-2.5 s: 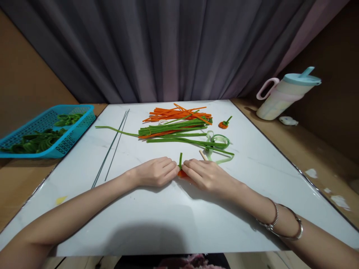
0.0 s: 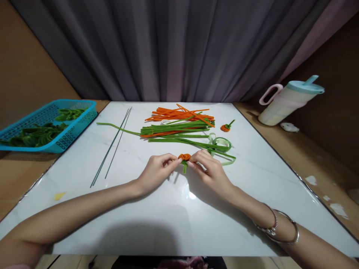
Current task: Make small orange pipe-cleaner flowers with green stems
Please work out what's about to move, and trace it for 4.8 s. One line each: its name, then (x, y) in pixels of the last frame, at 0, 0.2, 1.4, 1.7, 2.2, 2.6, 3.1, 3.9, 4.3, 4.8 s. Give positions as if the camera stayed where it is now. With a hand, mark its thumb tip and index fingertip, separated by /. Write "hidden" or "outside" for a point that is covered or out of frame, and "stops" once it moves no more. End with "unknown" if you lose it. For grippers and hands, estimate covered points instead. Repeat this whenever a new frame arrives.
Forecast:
orange pipe-cleaner flower with green stem: (185, 160) (184, 159) (180, 168) (181, 168) (182, 169) (185, 168) (185, 166) stops
left hand: (181, 160)/(180, 166) (181, 161)/(181, 163) (178, 166)/(174, 173) (179, 166)/(176, 172) (184, 165)/(179, 172) (184, 167)/(180, 173) (184, 167)/(179, 176) (185, 167)/(177, 178) (184, 161)/(183, 167) (186, 165)/(184, 170)
right hand: (190, 162)/(191, 169) (189, 162)/(190, 169) (185, 167)/(186, 173) (185, 167)/(185, 172) (185, 168)/(187, 171) (190, 170)/(190, 171) (189, 165)/(189, 172) (188, 168)/(190, 173) (189, 166)/(191, 171) (188, 161)/(189, 161)

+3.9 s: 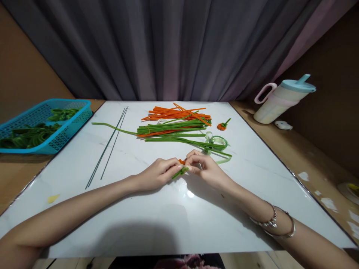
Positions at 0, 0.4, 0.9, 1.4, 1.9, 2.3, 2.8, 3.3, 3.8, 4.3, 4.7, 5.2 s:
orange pipe-cleaner flower with green stem: (182, 167) (182, 166) (182, 165) (178, 158) (177, 159) (178, 160) (177, 159) (178, 158) (180, 160) (177, 163) (178, 160) (177, 157)
left hand: (182, 166)/(174, 177) (181, 160)/(180, 166) (182, 164)/(181, 169) (179, 156)/(177, 160) (182, 157)/(175, 158) (183, 159)/(176, 158) (180, 157)/(176, 156) (179, 156)/(176, 155) (182, 162)/(177, 157) (179, 157)/(184, 154) (180, 157)/(176, 156) (179, 154)/(174, 156)
right hand: (184, 167)/(187, 171) (186, 165)/(188, 170) (185, 160)/(186, 161) (190, 159)/(186, 155) (183, 166)/(180, 166) (183, 164)/(183, 167) (187, 166)/(182, 162) (181, 165)/(181, 159) (185, 164)/(180, 160) (182, 165)/(179, 159) (186, 165)/(185, 168) (183, 160)/(183, 163)

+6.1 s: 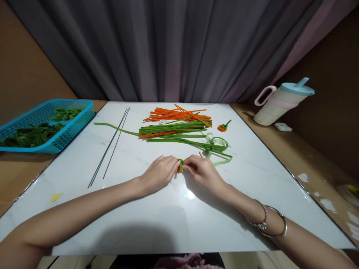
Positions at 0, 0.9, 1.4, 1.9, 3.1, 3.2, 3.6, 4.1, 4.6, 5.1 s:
orange pipe-cleaner flower with green stem: (180, 166) (180, 164) (180, 162) (180, 160) (182, 173) (182, 173) (181, 174) (181, 174) (182, 168) (178, 170)
left hand: (178, 164)/(175, 171) (178, 164)/(175, 172) (178, 165)/(174, 173) (178, 161)/(176, 171) (181, 173)/(181, 170) (181, 173)/(180, 170) (179, 171)/(179, 171) (179, 171)/(179, 170) (185, 163)/(187, 166) (181, 163)/(186, 168)
right hand: (186, 165)/(184, 170) (186, 166)/(185, 171) (184, 166)/(184, 168) (181, 162)/(183, 169) (185, 172)/(188, 176) (186, 172)/(188, 176) (187, 174)/(188, 176) (187, 174)/(188, 176) (182, 167)/(187, 173) (213, 159)/(222, 168)

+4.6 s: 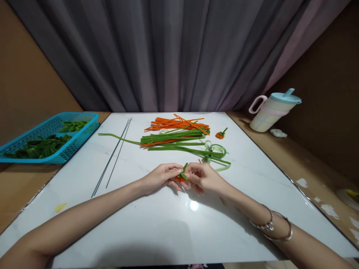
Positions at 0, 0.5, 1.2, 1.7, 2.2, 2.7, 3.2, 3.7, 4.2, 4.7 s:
thin wooden stick: (223, 201) (223, 201) (219, 145) (187, 175) hidden hidden hidden (188, 179) (212, 195) (211, 194)
right hand: (182, 174)/(187, 180) (211, 166)/(220, 174) (221, 148)/(217, 149) (217, 184)/(191, 179) (199, 185)/(190, 186) (199, 185)/(191, 189) (199, 185)/(191, 189) (198, 183)/(191, 188) (198, 182)/(189, 189) (194, 183)/(187, 185)

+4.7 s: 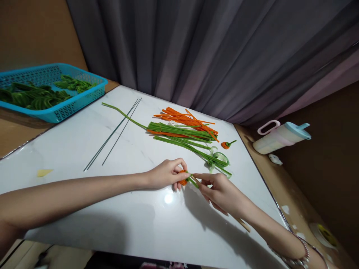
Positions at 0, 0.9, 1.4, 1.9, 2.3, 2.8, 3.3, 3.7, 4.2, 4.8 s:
thin wooden stick: (220, 203) (220, 205) (196, 182) (201, 188) (204, 187) (196, 175) (210, 174) (199, 179) (215, 195) (241, 222)
left hand: (191, 175)/(185, 173) (191, 176)/(185, 175) (192, 173)/(185, 174) (191, 174)/(185, 174) (191, 172)/(186, 172) (190, 175)/(186, 176) (192, 166)/(185, 168) (192, 168)/(186, 171) (191, 168)/(185, 168) (189, 170)/(185, 170)
right hand: (200, 186)/(189, 186) (199, 185)/(189, 183) (199, 186)/(192, 188) (201, 191)/(195, 183) (200, 186)/(200, 184) (191, 174)/(190, 181) (216, 178)/(209, 182) (206, 187)/(192, 181) (200, 185)/(190, 184) (199, 185)/(194, 189)

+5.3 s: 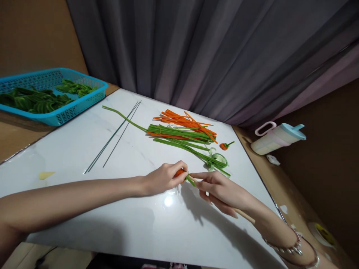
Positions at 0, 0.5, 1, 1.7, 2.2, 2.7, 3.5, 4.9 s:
orange pipe-cleaner flower with green stem: (182, 175) (188, 181) (182, 175) (182, 176) (185, 183) (186, 186) (186, 186) (188, 181)
thin wooden stick: (230, 206) (230, 203) (225, 204) (195, 173) (217, 179) stops
left hand: (186, 175)/(186, 176) (182, 179)/(188, 178) (186, 172)/(186, 173) (193, 169)/(186, 169) (194, 176)/(187, 177) (195, 179)/(187, 179) (195, 179)/(187, 178) (192, 184)/(193, 179)
right hand: (197, 183)/(186, 184) (195, 183)/(189, 190) (199, 186)/(190, 178) (202, 177)/(196, 175) (192, 184)/(190, 186) (193, 186)/(194, 191) (193, 184)/(197, 184) (198, 183)/(194, 184)

